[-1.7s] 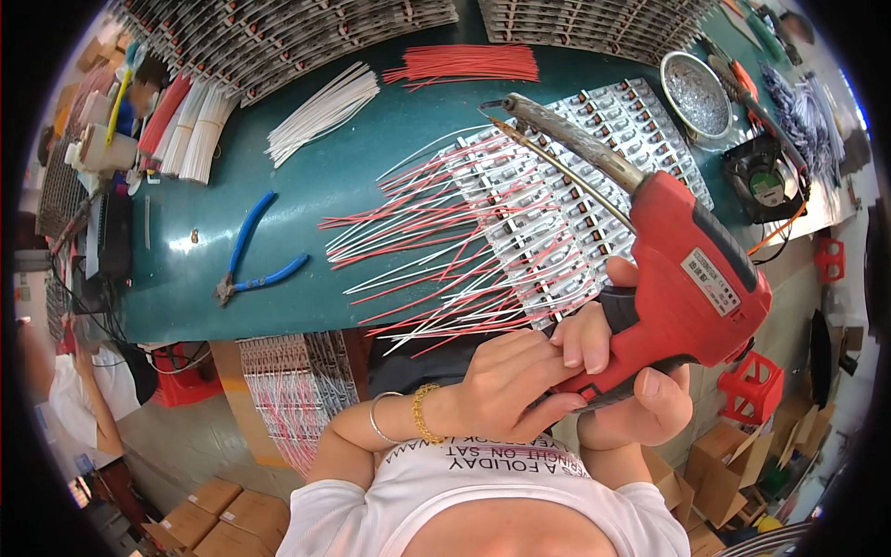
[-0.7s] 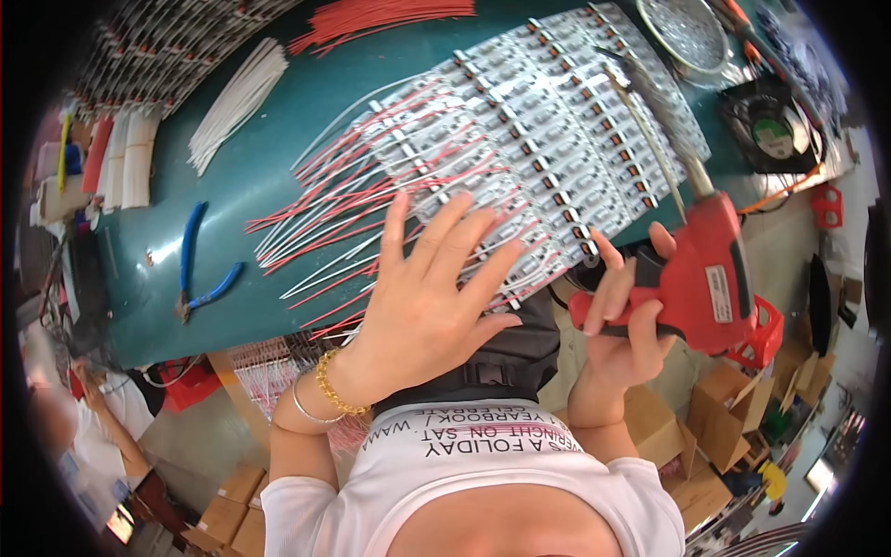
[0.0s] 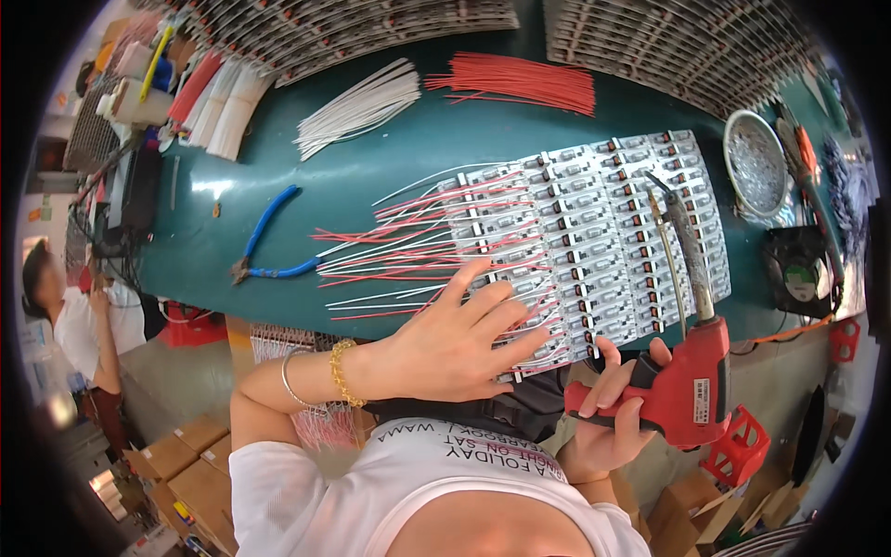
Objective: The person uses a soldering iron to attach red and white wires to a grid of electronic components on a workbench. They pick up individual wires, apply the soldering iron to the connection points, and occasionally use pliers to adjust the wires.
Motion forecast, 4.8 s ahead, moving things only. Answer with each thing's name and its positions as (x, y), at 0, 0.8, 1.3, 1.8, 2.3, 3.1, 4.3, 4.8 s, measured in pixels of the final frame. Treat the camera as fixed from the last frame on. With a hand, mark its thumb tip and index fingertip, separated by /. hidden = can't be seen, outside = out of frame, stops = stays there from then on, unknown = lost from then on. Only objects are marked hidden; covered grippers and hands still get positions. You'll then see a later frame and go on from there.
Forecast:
red soldering gun: (696, 373) (710, 354) (731, 373) (734, 358) (720, 324) (712, 294) (710, 321) (724, 346)
blue-handled pliers: (265, 251) (182, 219) stops
small bunch of red wires: hidden hidden hidden (533, 69) (539, 150) (542, 161) (545, 153) (412, 82)
left hand: (500, 389)/(542, 337) (186, 237)/(179, 228) (524, 90)/(525, 77) (531, 72)/(520, 69) (549, 154)/(526, 155) (547, 164)/(527, 166) (539, 152)/(522, 155) (410, 91)/(402, 92)
right hand: (643, 395)/(659, 334) (667, 370)/(681, 323) (704, 417)/(698, 336) (705, 398)/(699, 322) (687, 370)/(691, 308) (692, 342)/(671, 306) (685, 363)/(675, 313) (704, 396)/(682, 329)

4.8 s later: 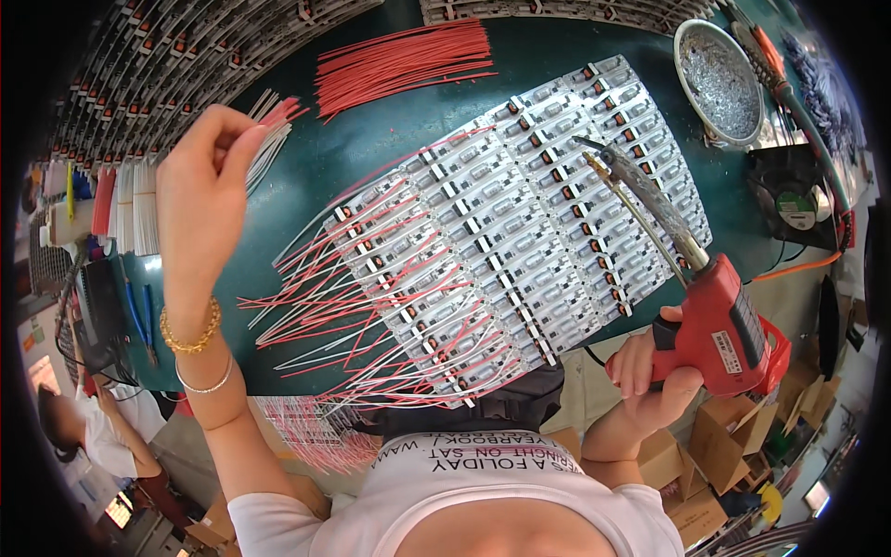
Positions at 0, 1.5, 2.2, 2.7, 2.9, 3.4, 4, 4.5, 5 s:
red soldering gun: (718, 316) (678, 305) (679, 298) (676, 300) (692, 306) (708, 279) (703, 273) (712, 286) (680, 327)
small bunch of red wires: (267, 123) hidden (471, 158) (469, 158) (470, 158) (459, 148) (458, 149) (474, 152) (491, 157)
right hand: (699, 384)/(665, 298) (640, 375)/(643, 309) (637, 372)/(643, 311) (630, 372)/(641, 310) (653, 374)/(642, 302) (711, 335)/(646, 275) (707, 321)/(643, 275) (714, 348)/(653, 285) (641, 390)/(646, 318)

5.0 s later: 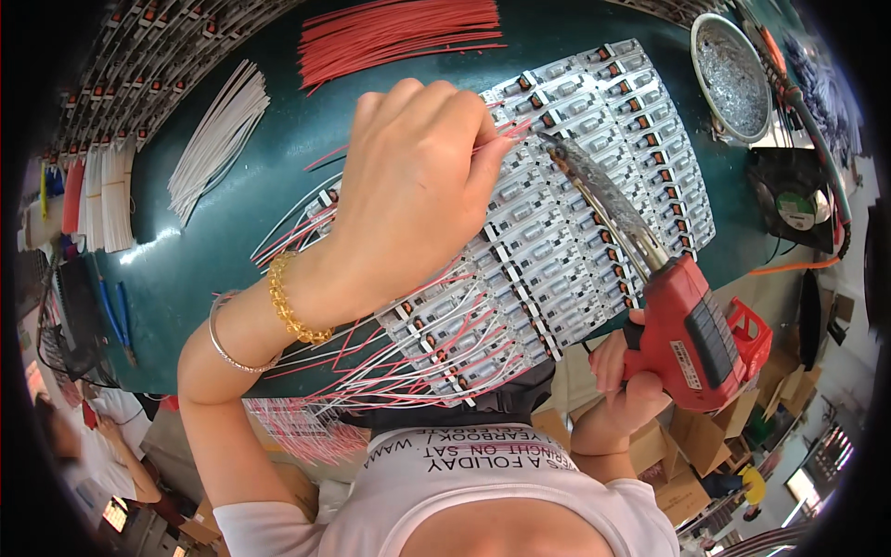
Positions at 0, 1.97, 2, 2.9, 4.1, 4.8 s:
red soldering gun: (682, 320) (688, 325) (690, 327) (697, 349) (698, 365) (688, 361)
small bunch of red wires: (497, 136) (515, 157) (513, 157) (522, 184) (535, 184) (532, 205)
left hand: (495, 145)/(475, 147) (511, 163)/(493, 176) (511, 163)/(493, 176) (517, 188)/(495, 199) (518, 195)/(510, 196) (526, 204)/(505, 214)
right hand: (645, 385)/(646, 309) (666, 393)/(633, 320) (669, 394)/(636, 319) (681, 417)/(646, 328) (678, 428)/(649, 336) (668, 424)/(638, 356)

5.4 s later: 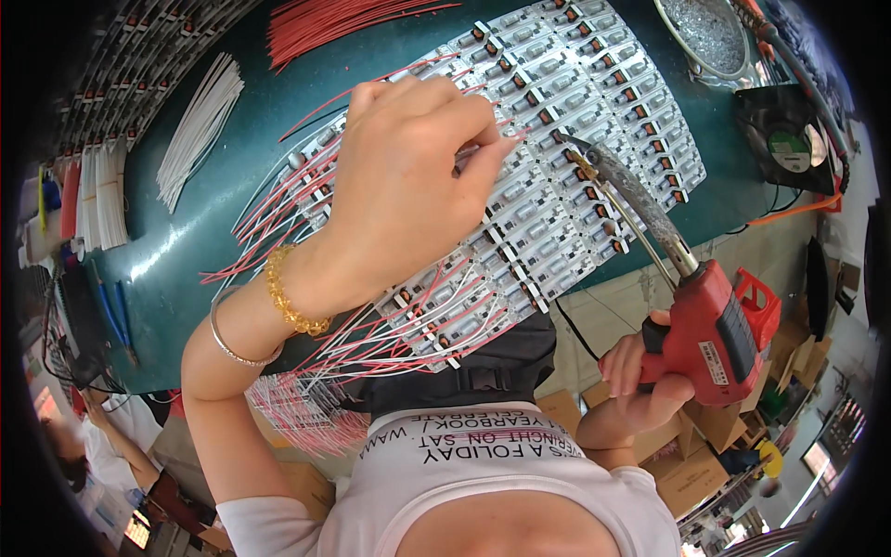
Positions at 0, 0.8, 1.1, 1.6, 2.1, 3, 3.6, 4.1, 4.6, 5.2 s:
red soldering gun: (707, 323) (689, 331) (687, 328) (685, 336) (683, 335) (703, 314) (706, 352) (682, 353) (688, 360) (689, 370)
small bunch of red wires: (498, 145) (510, 172) (511, 170) (512, 170) (513, 170) hidden hidden hidden hidden hidden
small bunch of red wires: hidden hidden hidden hidden hidden outside (515, 176) (526, 180) (527, 184) (543, 210)
left hand: (495, 152)/(470, 158) (508, 171)/(495, 168) (508, 171)/(495, 168) (508, 171)/(495, 168) (508, 170)/(495, 167) outside (501, 190)/(486, 189) (504, 196)/(494, 205) (508, 195)/(497, 204) (517, 219)/(509, 231)
right hand: (690, 395)/(654, 299) (663, 395)/(643, 310) (666, 394)/(642, 310) (656, 398)/(638, 316) (659, 393)/(637, 319) (686, 372)/(659, 290) (684, 412)/(659, 319) (656, 402)/(633, 328) (656, 411)/(642, 325) (658, 427)/(645, 336)

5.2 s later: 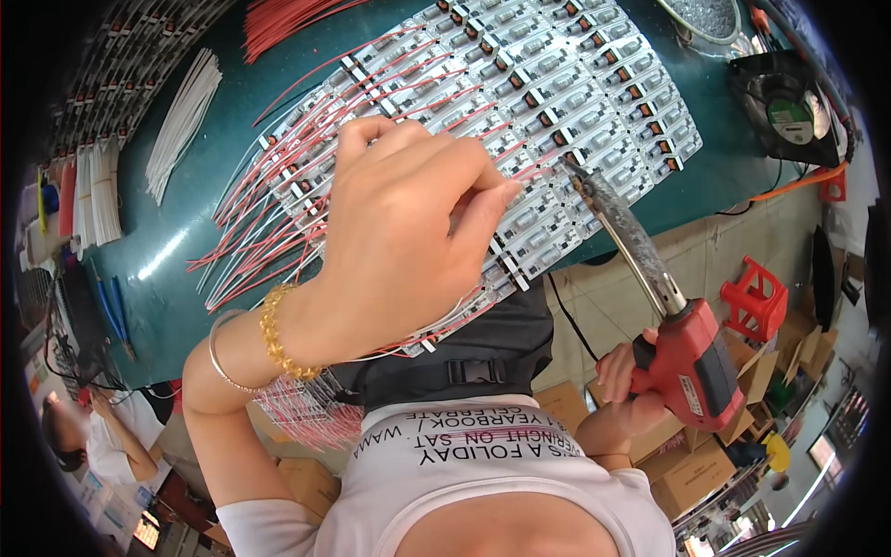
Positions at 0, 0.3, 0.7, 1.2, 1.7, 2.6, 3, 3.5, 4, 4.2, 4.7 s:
red soldering gun: (692, 356) (678, 348) (689, 356) (700, 360) (681, 360) (687, 376) (680, 372) (703, 367) (707, 336) (705, 339) (752, 389)
small bunch of red wires: (518, 178) (514, 173) (518, 172) (524, 171) (520, 196) (538, 213) (538, 213) (541, 210) hidden hidden hidden
left hand: (491, 189)/(482, 201) (491, 185)/(480, 199) (494, 184)/(483, 198) (488, 181)/(482, 195) (500, 202)/(488, 216) (509, 219)/(508, 221) (508, 219)/(509, 219) (511, 216)/(510, 218) outside outside outside
right hand: (658, 419)/(644, 319) (649, 411)/(633, 325) (655, 415)/(641, 320) (672, 422)/(651, 321) (655, 422)/(634, 335) (660, 436)/(644, 340) (652, 429)/(637, 348) (677, 425)/(654, 327) (689, 392)/(661, 309) (686, 393)/(659, 310) (723, 434)/(724, 342)

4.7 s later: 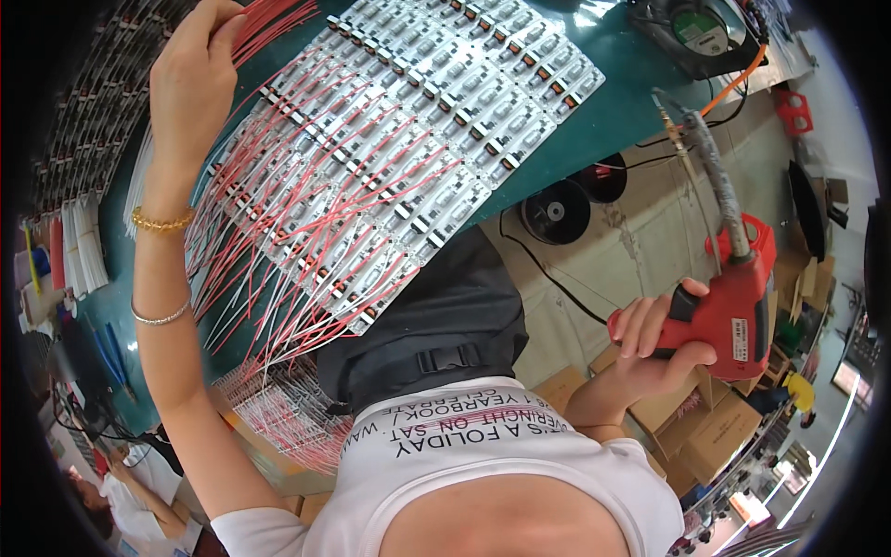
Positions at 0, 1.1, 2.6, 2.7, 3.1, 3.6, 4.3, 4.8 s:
red soldering gun: (734, 309) (665, 329) (672, 328) (673, 331) (655, 333) (657, 333) (655, 327) (662, 327)
small bunch of red wires: (253, 17) (446, 179) (465, 172) (485, 188) stops
left hand: (238, 16)/(237, 9) (435, 195)/(420, 204) (434, 187)/(428, 193) (449, 197)/(441, 207) (459, 203)/(451, 220) unknown
right hand: (715, 365)/(689, 268) (651, 389)/(610, 296) (658, 391)/(620, 301) (659, 393)/(621, 304) (638, 391)/(605, 318) (639, 390)/(606, 307) (639, 382)/(604, 313) (646, 384)/(611, 308)

